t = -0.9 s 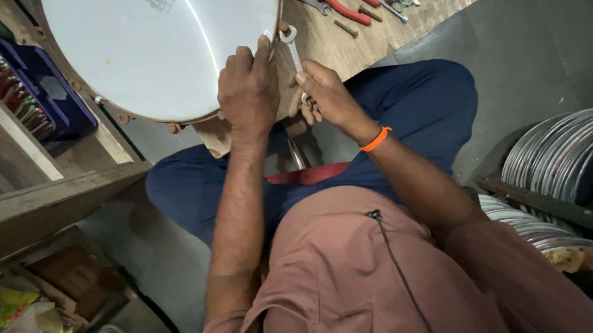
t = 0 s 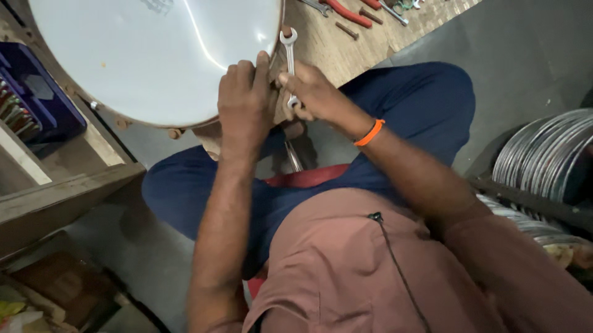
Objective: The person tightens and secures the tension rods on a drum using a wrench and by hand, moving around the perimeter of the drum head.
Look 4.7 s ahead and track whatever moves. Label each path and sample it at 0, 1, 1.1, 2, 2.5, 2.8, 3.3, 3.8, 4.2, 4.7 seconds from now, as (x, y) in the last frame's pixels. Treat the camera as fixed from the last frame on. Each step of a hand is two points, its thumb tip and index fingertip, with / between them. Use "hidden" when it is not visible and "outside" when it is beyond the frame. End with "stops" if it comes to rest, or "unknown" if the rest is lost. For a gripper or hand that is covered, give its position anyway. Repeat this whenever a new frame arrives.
silver open-ended wrench: (291, 65) (331, 81) (313, 89) (302, 73) (313, 54) (367, 54) (295, 83) (293, 84) (311, 68) (301, 90)
rusty drum tension rod: (287, 31) (289, 45) (289, 45) (288, 49) (286, 60) (282, 54) (283, 53) (283, 54) (286, 57) (285, 58)
left hand: (275, 85)/(263, 52) (269, 76)/(265, 59) (269, 78)/(265, 62) (271, 79)/(265, 56) (264, 89)/(268, 62) (261, 80)/(260, 58) stops
right hand: (282, 74)/(279, 84) (335, 89)/(324, 93) (318, 98)/(310, 104) (303, 81)/(300, 93) (325, 52)/(337, 63) (358, 54)/(350, 67) (298, 93)/(292, 103) (295, 88)/(288, 98) (315, 71)/(315, 87) (303, 95)/(295, 106)

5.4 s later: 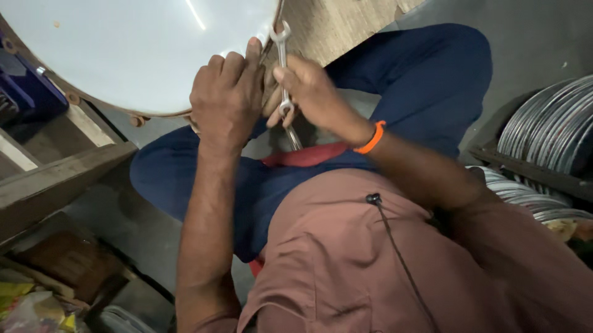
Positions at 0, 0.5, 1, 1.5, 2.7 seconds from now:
silver open-ended wrench: (283, 67) (302, 80) (296, 74) (305, 64) (325, 34)
rusty drum tension rod: (279, 28) (282, 35) (286, 37) (284, 35) (299, 20)
left hand: (256, 64)/(254, 40) (258, 67)/(257, 41) (262, 69)/(257, 42) (261, 68)/(256, 43) (270, 93)/(264, 62)
right hand: (279, 63)/(272, 78) (299, 83)/(295, 98) (293, 78)/(287, 92) (301, 66)/(303, 88) (322, 36)/(334, 55)

